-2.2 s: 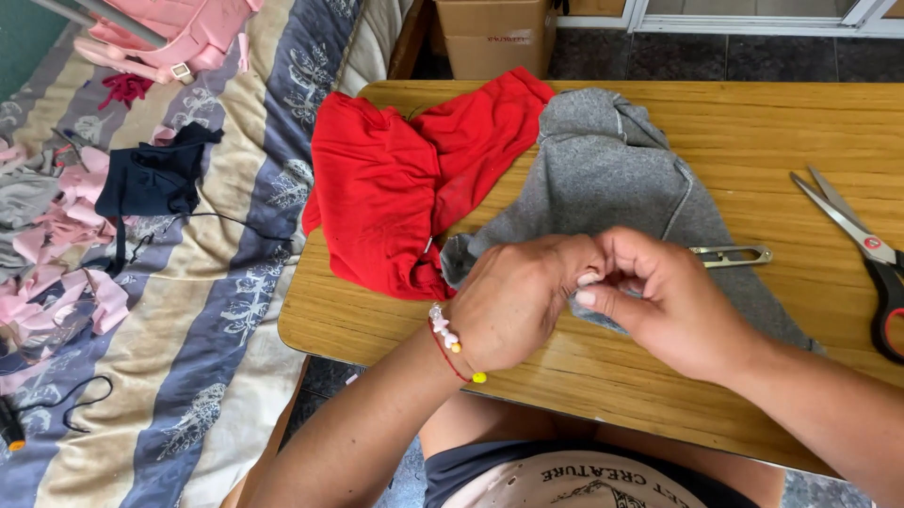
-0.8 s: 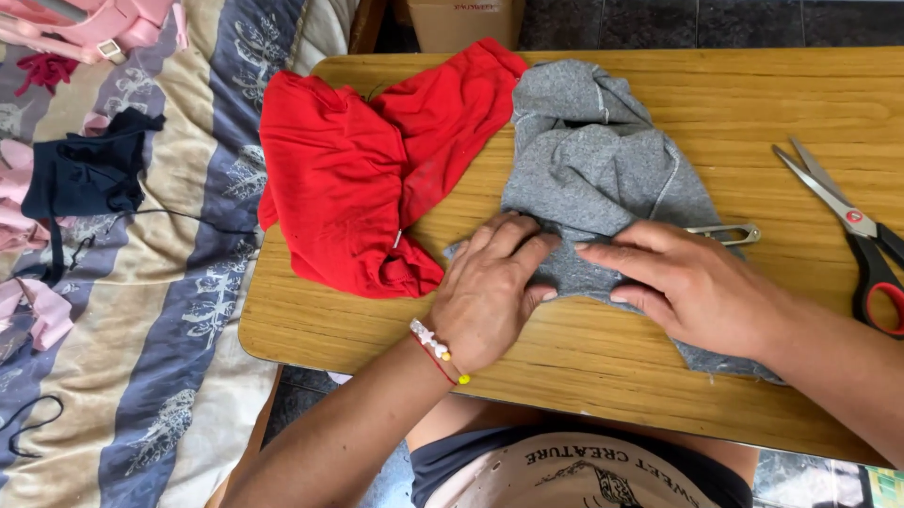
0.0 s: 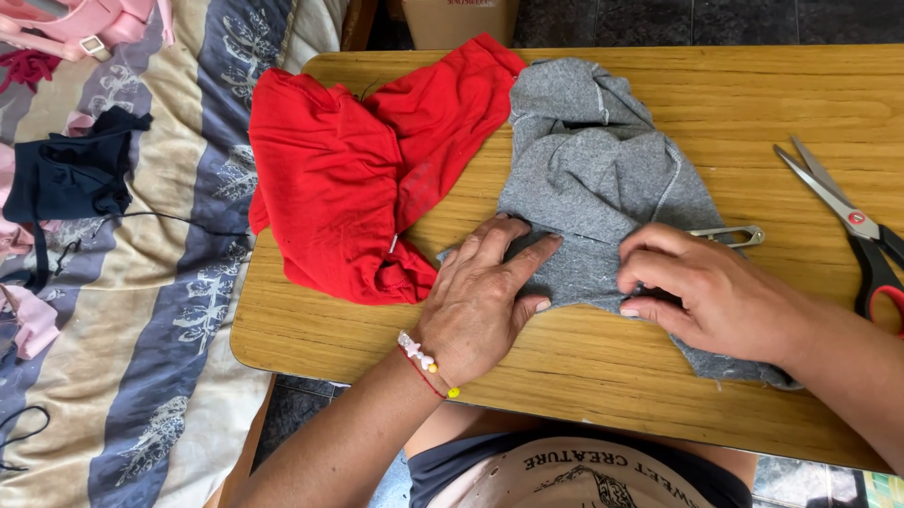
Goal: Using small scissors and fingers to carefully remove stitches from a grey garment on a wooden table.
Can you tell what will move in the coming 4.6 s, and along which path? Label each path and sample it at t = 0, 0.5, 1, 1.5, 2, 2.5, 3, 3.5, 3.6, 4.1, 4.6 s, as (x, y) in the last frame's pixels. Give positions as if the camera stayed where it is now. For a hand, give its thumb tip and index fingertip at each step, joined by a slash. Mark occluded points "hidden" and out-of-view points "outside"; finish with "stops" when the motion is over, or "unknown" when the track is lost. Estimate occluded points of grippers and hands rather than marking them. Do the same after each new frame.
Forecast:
left hand: (544, 306)/(557, 238) (585, 293)/(591, 264) (564, 340)/(570, 352) (552, 297)/(612, 248) (571, 327)/(544, 210) (569, 324)/(522, 204) stops
right hand: (626, 307)/(607, 278) (671, 276)/(636, 249) (672, 275)/(625, 241) (691, 284)/(703, 314) (625, 274)/(591, 280) (613, 277)/(602, 290) (610, 273)/(608, 289) (617, 270)/(614, 289) (622, 269)/(596, 279) (608, 271)/(608, 297) (634, 281)/(628, 311)

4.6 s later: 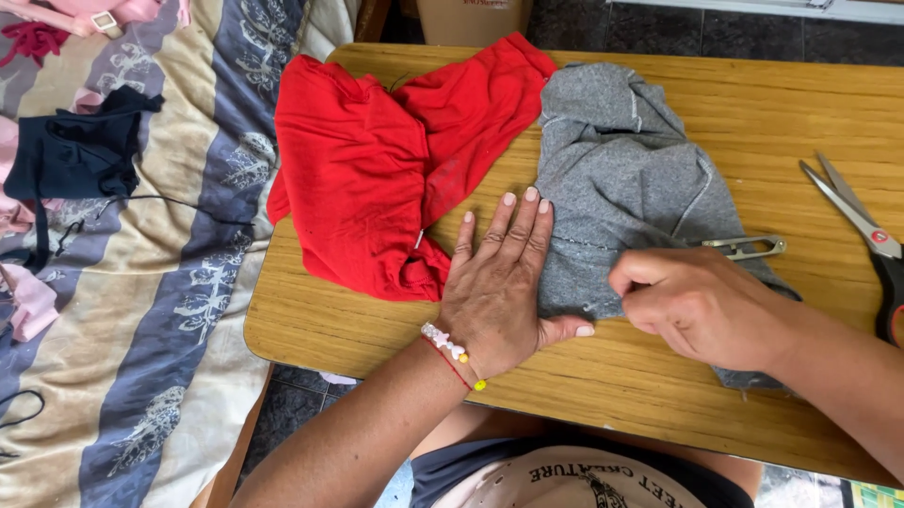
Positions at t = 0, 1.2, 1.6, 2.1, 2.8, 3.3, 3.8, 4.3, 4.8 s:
grey garment: (629, 209) (620, 212) (633, 195) (641, 228) (655, 245) (643, 222) stops
left hand: (591, 332)/(549, 207) (593, 337)/(548, 204) (566, 255)/(577, 231) (538, 248)/(564, 226) (537, 252)/(539, 258) (616, 310)/(641, 255) (606, 330)/(629, 240) stops
right hand: (661, 291)/(656, 321) (636, 180)/(636, 204) (602, 246)/(605, 241) (673, 196)/(651, 208) (774, 211)/(753, 207) (652, 300)/(629, 293) (677, 305)/(648, 309) (683, 300)/(657, 311) (688, 292)/(674, 313)

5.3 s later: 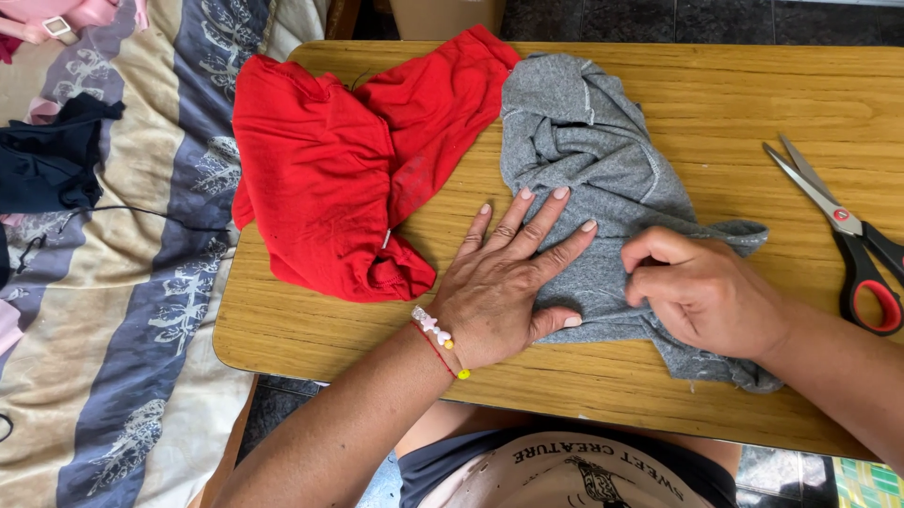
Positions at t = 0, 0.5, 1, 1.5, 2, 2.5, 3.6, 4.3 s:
left hand: (576, 322)/(592, 229) (576, 322)/(592, 228) (576, 322)/(592, 228) (576, 324)/(591, 227) (574, 323)/(591, 228) (575, 322)/(590, 228) (514, 325)/(448, 348) (480, 327)/(491, 300)
right hand: (654, 271)/(641, 295) (637, 282)/(613, 297) (638, 283)/(612, 300) (641, 287)/(618, 302) (652, 279)/(652, 290) (617, 284)/(612, 279) (662, 288)/(607, 261) (566, 411)/(549, 395)

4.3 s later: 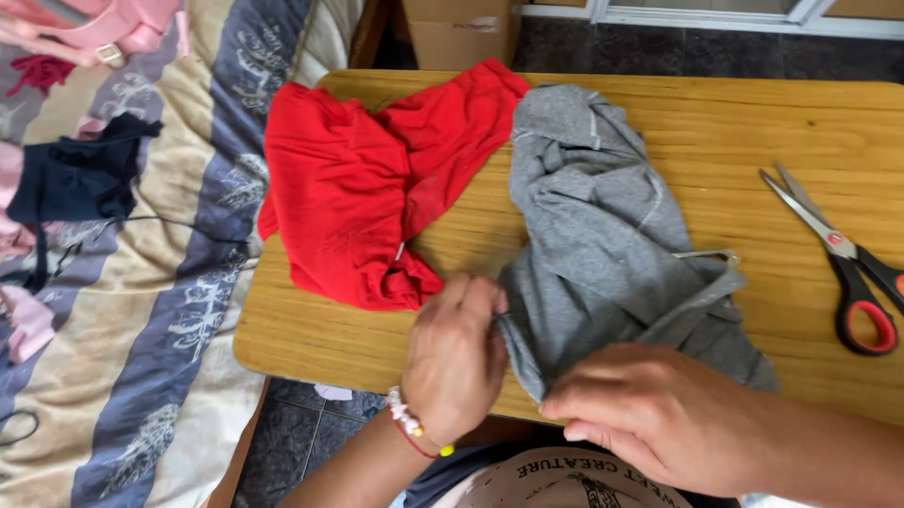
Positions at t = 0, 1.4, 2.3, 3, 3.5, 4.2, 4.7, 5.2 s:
grey garment: (610, 247) (604, 251) (596, 230) (603, 230) (595, 230) (619, 261) (625, 237) (630, 247)
small metal thread snips: (705, 257) (832, 233) (676, 277) (637, 302) (716, 228) (784, 318) (599, 298) (641, 369)
left hand: (487, 340)/(498, 314) (425, 261)/(435, 261) (482, 307)/(485, 304) (497, 301)/(503, 300) (487, 289)/(504, 257) (491, 374)/(509, 377) outside/(605, 455) (552, 367)/(569, 316)
right hand: (566, 420)/(551, 405) (779, 235)/(802, 219) (675, 299)/(656, 278) (602, 325)/(585, 279) (702, 244)/(694, 224) (727, 334)/(687, 307) (576, 307)/(564, 286) (618, 376)/(603, 360)

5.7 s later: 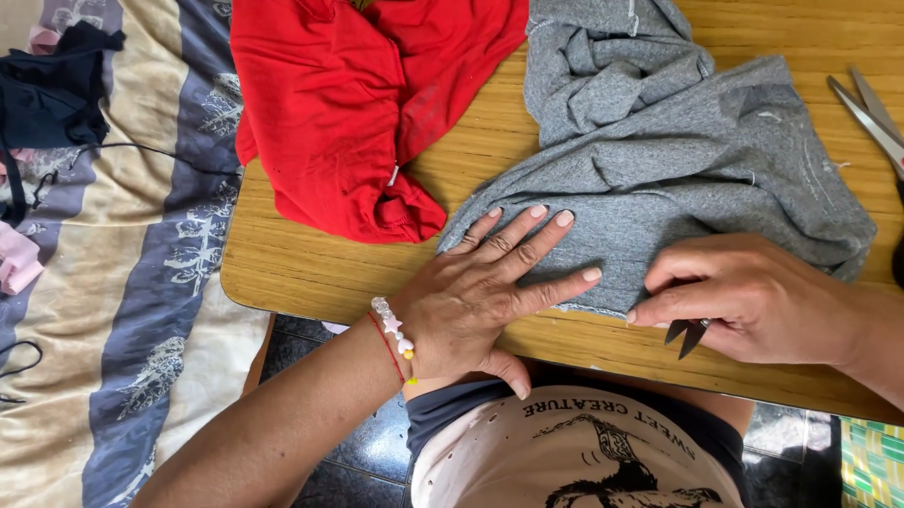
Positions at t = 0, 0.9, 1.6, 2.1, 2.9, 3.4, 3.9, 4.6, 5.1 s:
small metal thread snips: (689, 332) (620, 325) (633, 333) (628, 326) (665, 339) (685, 346) (688, 355) (713, 356) (720, 360)
left hand: (523, 399)/(593, 277) (535, 284)/(595, 251) (538, 308)/(594, 249) (538, 308)/(595, 247) (535, 379)/(605, 267) (606, 302)/(679, 256) (600, 318)/(675, 259) (596, 322)/(676, 261) (594, 322)/(678, 263)
right hand: (667, 311)/(637, 315) (617, 307)/(576, 311) (625, 322)/(594, 316) (600, 310)/(571, 307) unknown

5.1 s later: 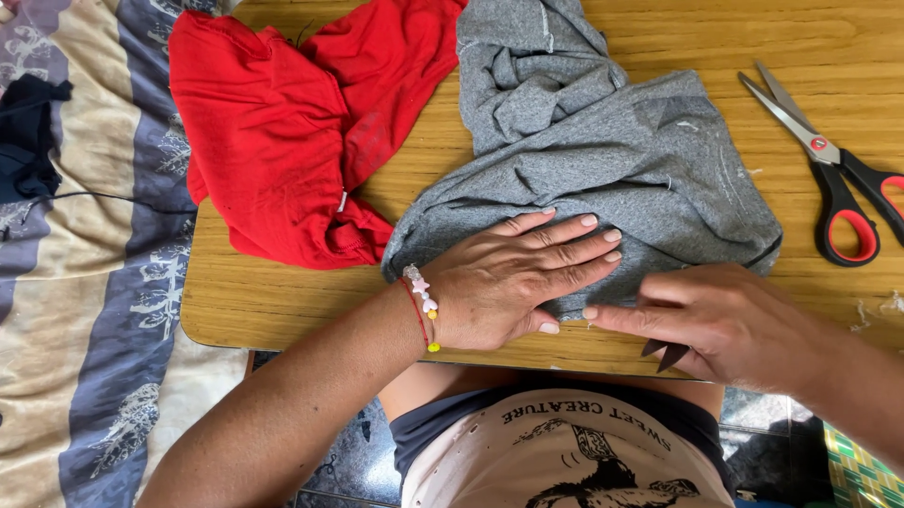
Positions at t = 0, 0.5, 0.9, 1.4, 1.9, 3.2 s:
grey garment: (593, 158) (590, 157) (589, 154) (586, 157) (571, 160) (564, 164)
small metal thread snips: (668, 351) (675, 350) (676, 329) (697, 320) (741, 345) (690, 350)
left hand: (548, 328)/(615, 263) (546, 326)/(616, 263) (546, 329)/(615, 266) (544, 329)/(612, 263) (579, 313)/(627, 274) (580, 328)/(646, 269)
right hand: (673, 343)/(595, 311) (645, 344)/(617, 319) (627, 325)/(616, 310) (682, 305)/(657, 312) (680, 327)/(669, 298) (661, 348)/(658, 333)

